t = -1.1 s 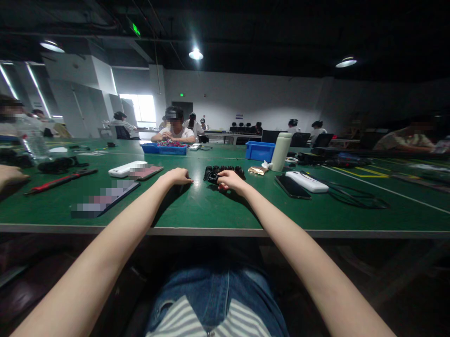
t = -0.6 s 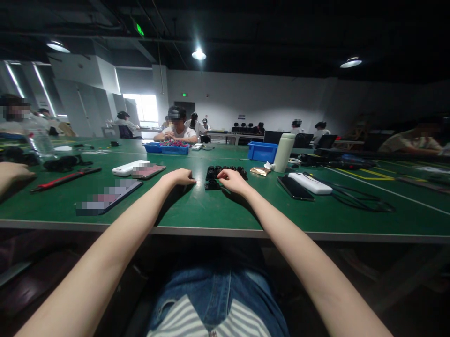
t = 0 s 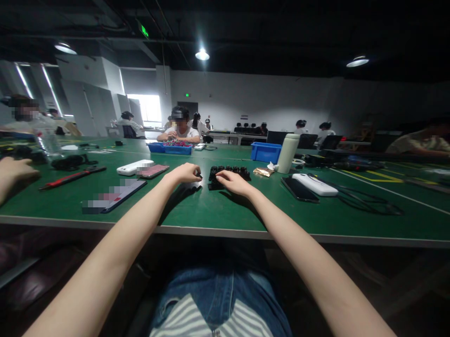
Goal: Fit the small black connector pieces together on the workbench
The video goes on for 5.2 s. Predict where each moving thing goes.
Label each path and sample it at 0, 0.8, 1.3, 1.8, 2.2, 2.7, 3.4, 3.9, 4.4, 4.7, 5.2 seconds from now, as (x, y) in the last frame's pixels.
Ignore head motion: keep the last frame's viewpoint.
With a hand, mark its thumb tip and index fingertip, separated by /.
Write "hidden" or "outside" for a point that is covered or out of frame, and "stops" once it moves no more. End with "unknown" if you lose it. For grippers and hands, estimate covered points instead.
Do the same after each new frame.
small black connector piece: (198, 174) (217, 173) (216, 179) (216, 180) (217, 182) (217, 182) (217, 180) (217, 181) hidden hidden hidden
left hand: (200, 180)/(199, 176) (219, 183)/(221, 172) (221, 189)/(217, 185) (221, 190)/(217, 185) (216, 190)/(217, 183) (217, 191)/(215, 186) (221, 191)/(215, 186) (221, 191)/(217, 186) (222, 185)/(221, 179) (222, 188)/(224, 178) (223, 189)/(220, 181)

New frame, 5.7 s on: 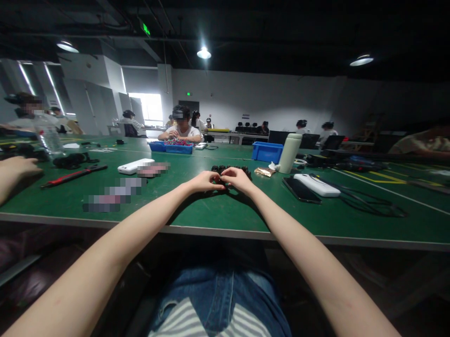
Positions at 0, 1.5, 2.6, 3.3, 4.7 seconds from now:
right hand: (221, 179)/(221, 177) (228, 171)/(228, 165) (223, 182)/(217, 178) (220, 182)/(216, 178) (220, 188)/(213, 180)

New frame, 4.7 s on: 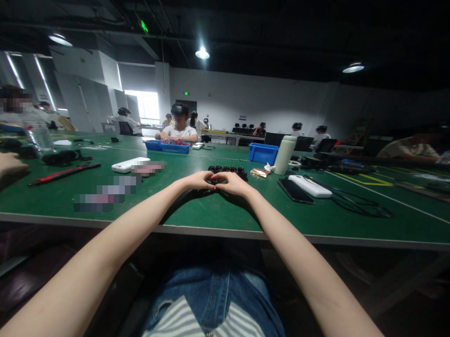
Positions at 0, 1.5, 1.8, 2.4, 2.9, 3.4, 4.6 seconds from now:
small black connector piece: (212, 181) (201, 175) stops
left hand: (216, 189)/(216, 182) (201, 179)/(201, 170) (201, 177)/(200, 172) (202, 177)/(201, 172) (205, 182)/(204, 178) (206, 182)/(206, 180) (206, 164)/(202, 160)
right hand: (217, 187)/(209, 180) (221, 188)/(219, 187) (221, 188)/(219, 187) (217, 187)/(212, 184) stops

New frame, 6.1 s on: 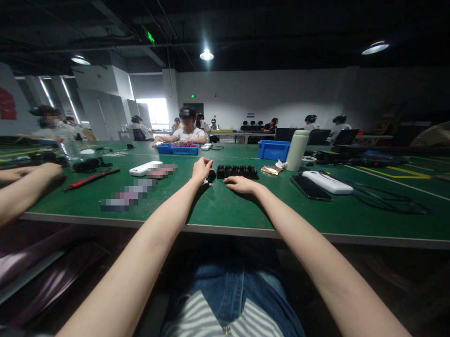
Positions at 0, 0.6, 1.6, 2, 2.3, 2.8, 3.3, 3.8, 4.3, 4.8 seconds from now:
small black connector piece: (212, 175) (212, 175) (212, 163) (227, 167) (228, 166) (232, 166) (233, 175) (231, 179) (231, 183) (231, 183)
small black connector piece: hidden hidden hidden hidden hidden hidden hidden hidden (221, 168) (230, 163)
left hand: (212, 161)/(210, 163) (207, 168)/(206, 170) (213, 163)/(210, 161) (231, 165)/(228, 165) (231, 162)/(229, 166) (236, 161)/(235, 166) (216, 178)/(214, 171) (223, 175)/(225, 169) (219, 166)/(220, 162) (231, 162)/(228, 161)
right hand: (227, 186)/(222, 184) (227, 186)/(222, 183) (229, 180)/(226, 175) (227, 172)/(223, 166) (227, 168)/(224, 165) (234, 162)/(233, 166) (231, 178)/(232, 173) (231, 186)/(231, 177) (227, 176)/(230, 175) (229, 164)/(230, 160)

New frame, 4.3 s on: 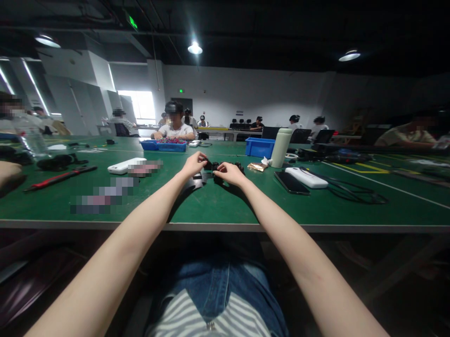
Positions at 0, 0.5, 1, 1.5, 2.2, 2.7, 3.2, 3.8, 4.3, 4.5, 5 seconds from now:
small black connector piece: (207, 165) (216, 160) (221, 161) (220, 162) (220, 161) (219, 161) (217, 168) hidden hidden hidden hidden
left hand: (206, 163)/(206, 158) (217, 159)/(215, 158) (208, 167)/(207, 165) (207, 175)/(207, 170) (218, 158)/(220, 161) (220, 159)/(221, 157) (214, 158)/(211, 154) (204, 170)/(199, 164) stops
right hand: (214, 173)/(217, 171) (215, 161)/(216, 156) (221, 159)/(221, 156) (220, 160)/(220, 158) (219, 161)/(219, 158) (218, 161)/(218, 157) (216, 167)/(219, 160) (208, 180)/(207, 174) (229, 173)/(225, 163) (227, 175)/(223, 166) (227, 173)/(225, 170)

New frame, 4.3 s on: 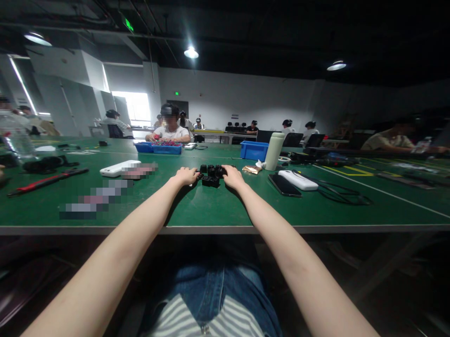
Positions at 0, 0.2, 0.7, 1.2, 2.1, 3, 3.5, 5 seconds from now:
small black connector piece: hidden hidden hidden (199, 168) (210, 166) stops
left hand: (199, 173)/(196, 170) (199, 174)/(196, 171) (199, 171)/(195, 168) (199, 176)/(199, 164) (213, 172)/(212, 161) (210, 168)/(210, 166) stops
right hand: (224, 175)/(221, 166) (222, 177)/(218, 169) (222, 176)/(220, 172) (222, 172)/(221, 170) (214, 169)/(216, 165) (210, 166)/(211, 163) (210, 166)/(211, 164) (207, 170)/(208, 161)

